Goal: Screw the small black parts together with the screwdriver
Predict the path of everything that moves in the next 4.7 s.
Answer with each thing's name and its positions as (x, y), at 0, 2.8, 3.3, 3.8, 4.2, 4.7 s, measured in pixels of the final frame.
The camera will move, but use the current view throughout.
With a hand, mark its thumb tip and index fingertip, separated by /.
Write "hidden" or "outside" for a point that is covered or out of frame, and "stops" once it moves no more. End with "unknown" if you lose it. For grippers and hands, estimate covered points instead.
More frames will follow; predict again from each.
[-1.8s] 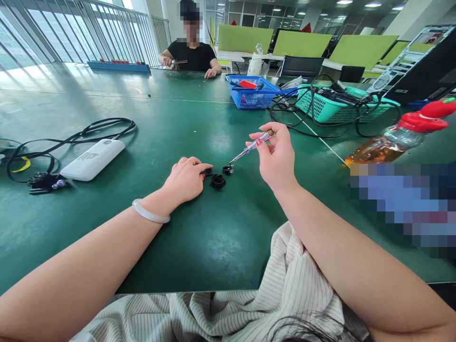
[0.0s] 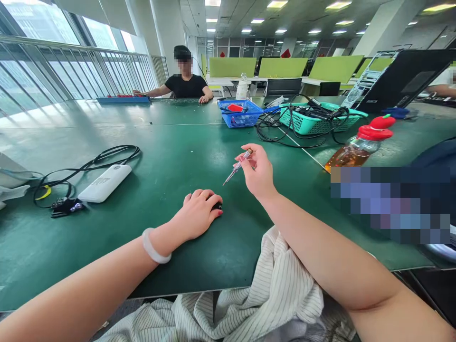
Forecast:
clear-handled screwdriver: (237, 166) (235, 169) (234, 171) (231, 172) (228, 177) (233, 167)
right hand: (240, 156)/(241, 149) (237, 159)/(236, 152) (236, 160)/(236, 152) (231, 165)/(228, 156) (225, 171)/(219, 161) (233, 163)/(231, 150)

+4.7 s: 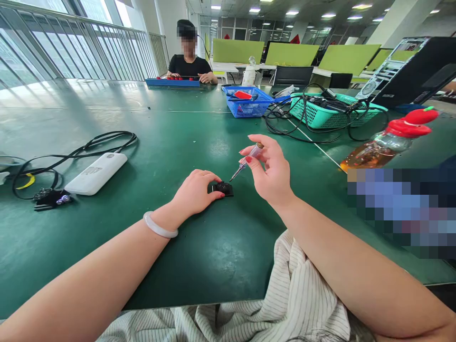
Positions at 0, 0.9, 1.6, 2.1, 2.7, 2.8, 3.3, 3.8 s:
right hand: (246, 157)/(245, 141) (246, 157)/(246, 141) (247, 157)/(246, 141) (249, 156)/(246, 141) (248, 154)/(247, 138) (248, 151)/(250, 136) (252, 150)/(256, 136) (254, 151)/(258, 140)

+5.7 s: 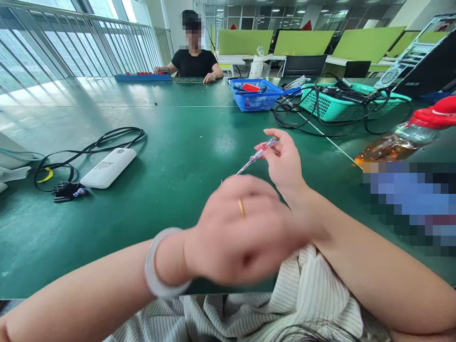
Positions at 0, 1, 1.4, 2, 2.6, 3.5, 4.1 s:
small round black insert: hidden hidden hidden hidden hidden (233, 172) (246, 170)
right hand: (262, 147)/(264, 133) (256, 146)/(264, 133) (264, 145)/(267, 134) (265, 143)/(268, 133) (254, 143)/(267, 142) (267, 136)/(280, 135) (262, 139)/(273, 134)

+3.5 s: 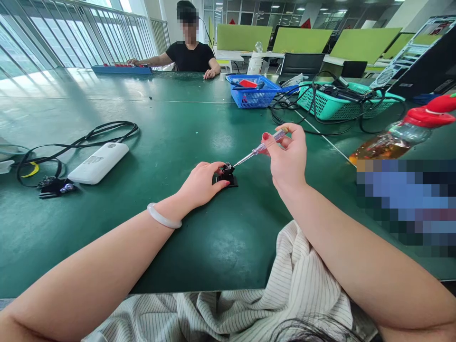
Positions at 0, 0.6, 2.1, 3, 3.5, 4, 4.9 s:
clear-handled screwdriver: (258, 150) (256, 149) (245, 159) (244, 158) (243, 160) (244, 159) (235, 165)
small round black insert: (228, 169) (241, 167) stops
right hand: (262, 131)/(276, 132) (257, 135)/(269, 130) (244, 152)/(239, 145) (242, 149)/(240, 141) (242, 149)/(241, 140) (242, 149)/(241, 140) (232, 166)/(229, 157)

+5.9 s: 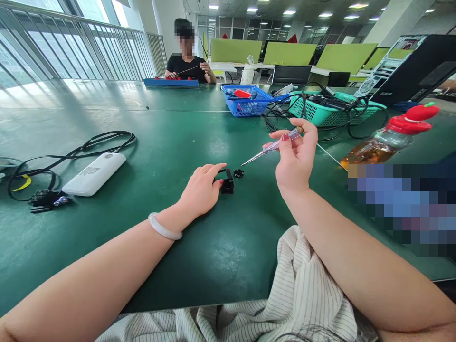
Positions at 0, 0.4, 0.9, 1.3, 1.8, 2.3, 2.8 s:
clear-handled screwdriver: (271, 147) (260, 152) (259, 153) (256, 153) (248, 160) (251, 159) (251, 159)
black plastic socket housing: (227, 184) (227, 187) (227, 186) (222, 186) (221, 187) (224, 190) (213, 210)
small round black insert: (239, 174) (238, 174) (238, 175) (237, 174) (231, 183) hidden hidden
left hand: (219, 180)/(225, 166) (211, 181)/(215, 176) (228, 192)/(232, 182) (226, 190)/(228, 180) (232, 195)/(231, 178) (231, 196)/(231, 182) (216, 212)/(219, 206)
right hand: (282, 136)/(285, 122) (264, 142)/(267, 132) (261, 143)/(263, 135) (259, 144)/(260, 136) (248, 150)/(250, 142) (253, 145)/(254, 138) (253, 145)/(253, 138)

